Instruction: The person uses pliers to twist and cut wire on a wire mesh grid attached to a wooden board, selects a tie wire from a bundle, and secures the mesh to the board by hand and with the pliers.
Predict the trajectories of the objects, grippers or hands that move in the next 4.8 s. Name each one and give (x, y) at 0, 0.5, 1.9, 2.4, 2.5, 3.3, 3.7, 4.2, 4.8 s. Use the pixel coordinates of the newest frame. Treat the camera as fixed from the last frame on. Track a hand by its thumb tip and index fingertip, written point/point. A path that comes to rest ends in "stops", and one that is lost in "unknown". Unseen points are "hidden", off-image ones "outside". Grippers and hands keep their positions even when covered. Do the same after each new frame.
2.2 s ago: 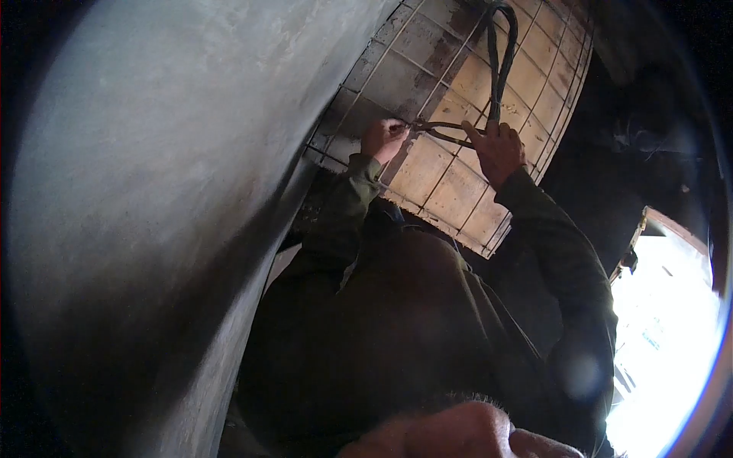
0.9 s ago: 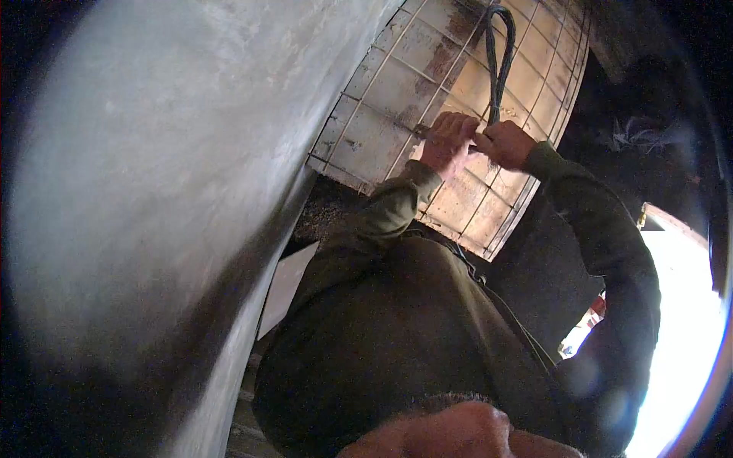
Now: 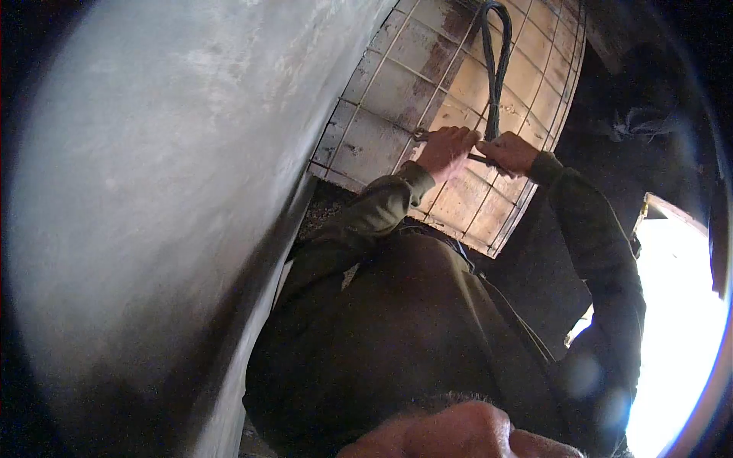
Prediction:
long-handled metal pliers: (458, 147) (467, 149) (473, 163) (481, 173) (485, 178) (520, 166) (522, 165) (513, 188) (506, 191)
left hand: (469, 160)/(474, 136) (463, 160)/(469, 150) (429, 138)/(421, 134) (427, 129)/(416, 113) (419, 129)/(410, 111) (423, 129)/(414, 112) (418, 125)/(406, 107) (460, 122)/(446, 106) (493, 90)/(477, 70)
right hand: (476, 152)/(500, 170) (474, 163)/(489, 154) (490, 184)/(479, 179) (499, 198)/(490, 191) (504, 205)/(495, 201) (525, 180)/(523, 177) (528, 181)/(528, 177) (519, 210)/(531, 198) (555, 187)/(563, 180)

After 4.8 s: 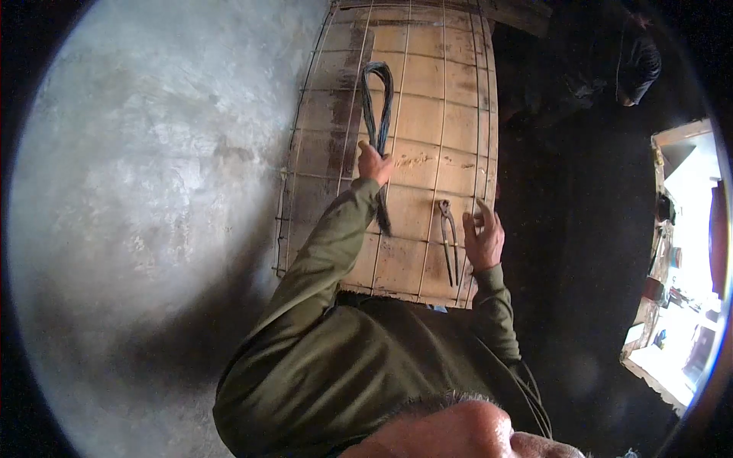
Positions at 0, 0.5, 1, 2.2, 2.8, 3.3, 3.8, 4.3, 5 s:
looped bundle of dark tie wires: (377, 137) (399, 169) (399, 169) (414, 164) (387, 172) (484, 169) (519, 191) (483, 189) (438, 66)
thin length of tie wire strands: hidden hidden hidden hidden (611, 186) (640, 245) (635, 214) hidden hidden
left hand: (388, 153)/(365, 144) (389, 209)/(379, 187) (384, 214)/(375, 194) (387, 195)/(392, 210) (357, 211)/(362, 226) (441, 200)/(445, 214) (482, 212)/(480, 228) (447, 209)/(441, 222) (430, 72)/(417, 66)
right hand: (468, 216)/(480, 202) (451, 92)/(452, 81) (465, 105)/(466, 100) (501, 97)/(499, 99) (678, 169)/(678, 161) (669, 199)/(666, 192) (634, 210)/(632, 201) (687, 239)/(688, 237) (667, 303)/(668, 299)

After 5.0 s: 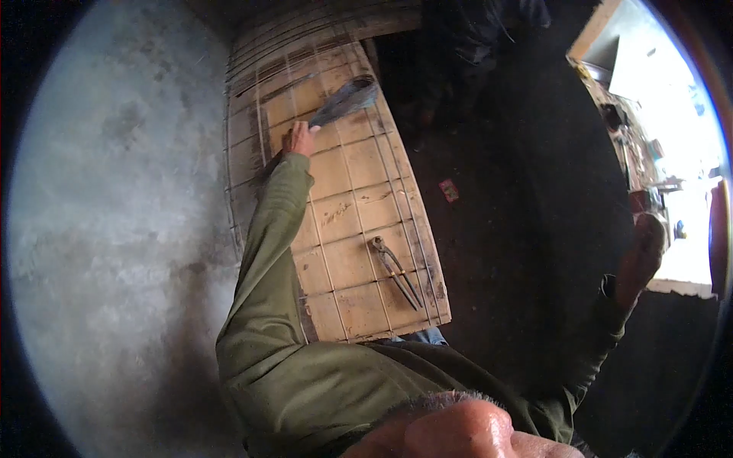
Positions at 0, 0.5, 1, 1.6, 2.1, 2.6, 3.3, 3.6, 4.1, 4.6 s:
looped bundle of dark tie wires: (324, 116) (299, 136) (299, 136) (299, 136) (299, 136) (299, 136) (299, 136) (299, 136) (299, 136) hidden
thin length of tie wire strands: hidden hidden (389, 317) (405, 275) (412, 256) (377, 292) (451, 295) (521, 273) (484, 285) (494, 330)
left hand: (317, 126)/(306, 126) (393, 119)/(388, 93) (487, 233)/(498, 181) (250, 221)/(246, 202) (322, 292)/(323, 279) (275, 347)/(271, 336) (332, 335)/(323, 317) (398, 326)/(373, 307) (378, 333)/(365, 318) (314, 329)/(295, 315)
right hand: (646, 221)/(646, 215) (600, 193)/(601, 183) (561, 208)/(543, 187) (447, 239)/(440, 227) (461, 250)/(463, 242) (478, 276)/(480, 265) (551, 283)/(552, 275) (616, 243)/(612, 237) (544, 264)/(544, 260) (525, 312)/(520, 306)

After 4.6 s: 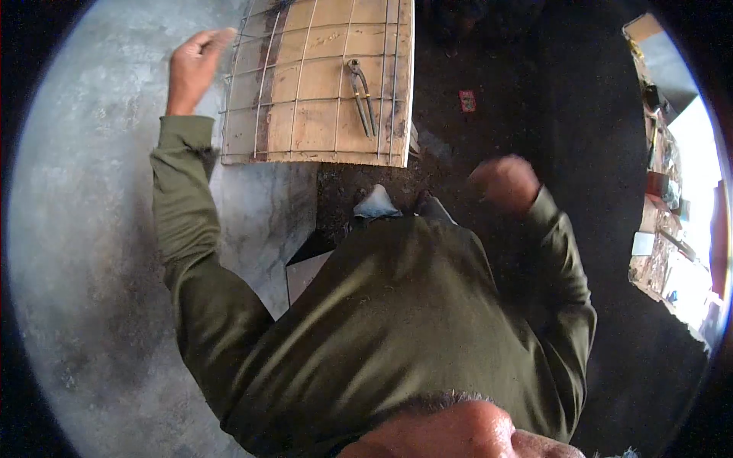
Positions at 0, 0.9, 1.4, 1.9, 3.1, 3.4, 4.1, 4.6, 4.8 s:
thin length of tie wire strands: (429, 140) (472, 138) (448, 134) (422, 130) (424, 179) (411, 151) (441, 113) (430, 124) (432, 126)
left hand: (230, 33)/(227, 34) (332, 156)/(333, 157) (243, 103)/(241, 101) (300, 116)/(308, 120) (393, 176)/(396, 177) (386, 166)/(386, 164) (383, 165)/(382, 163) stops
right hand: (486, 179)/(482, 169) (636, 118)/(633, 110) (555, 196)/(538, 192) (512, 165)/(515, 158) (400, 175)/(398, 160) (412, 153)/(407, 148) (409, 134)/(405, 132) (396, 147)/(389, 145) (400, 146)/(393, 145)

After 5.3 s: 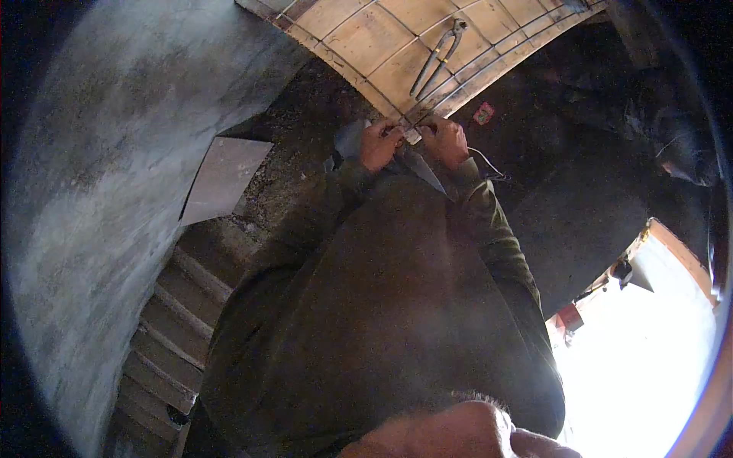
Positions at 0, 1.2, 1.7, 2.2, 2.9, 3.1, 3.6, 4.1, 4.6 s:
thin length of tie wire strands: (471, 149) (467, 149) (465, 148) (463, 151) (469, 156) (466, 162) (462, 158) (421, 126) (445, 139)
left hand: (401, 129)/(401, 128) (399, 129)/(402, 130) (398, 127)/(398, 124) (400, 130)/(391, 114) (404, 126)/(411, 133) stops

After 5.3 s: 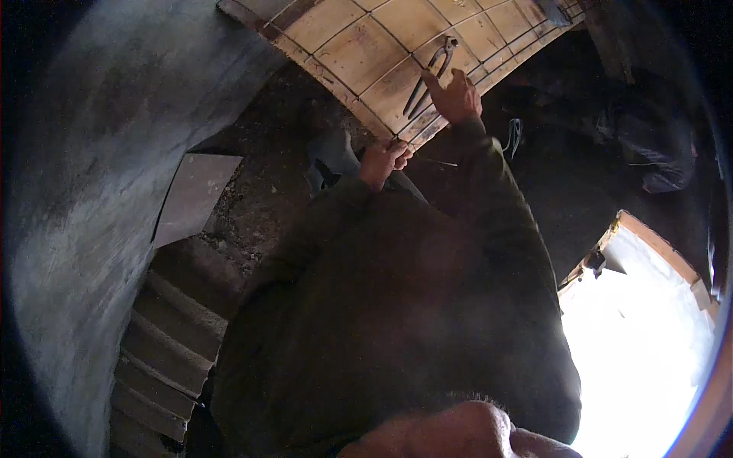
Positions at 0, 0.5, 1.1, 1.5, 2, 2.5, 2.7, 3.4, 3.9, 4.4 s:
long-handled metal pliers: (432, 73) (455, 64) (452, 148) (459, 140) (452, 139) (452, 162) (459, 163) (452, 143) (448, 158) (450, 157)
thin length of tie wire strands: (433, 161) (437, 160) (438, 159) (436, 158) (435, 157) (444, 162) (454, 156) (435, 159) (436, 182) (443, 198)
right hand: (427, 74)/(451, 75) (447, 73)/(451, 75) (473, 163)/(450, 141) (467, 154)/(437, 134) (456, 158)/(431, 132) (465, 169)/(444, 151) (478, 175)/(454, 153) (456, 157)/(431, 133) (457, 160)/(435, 140) (460, 162)/(457, 151)

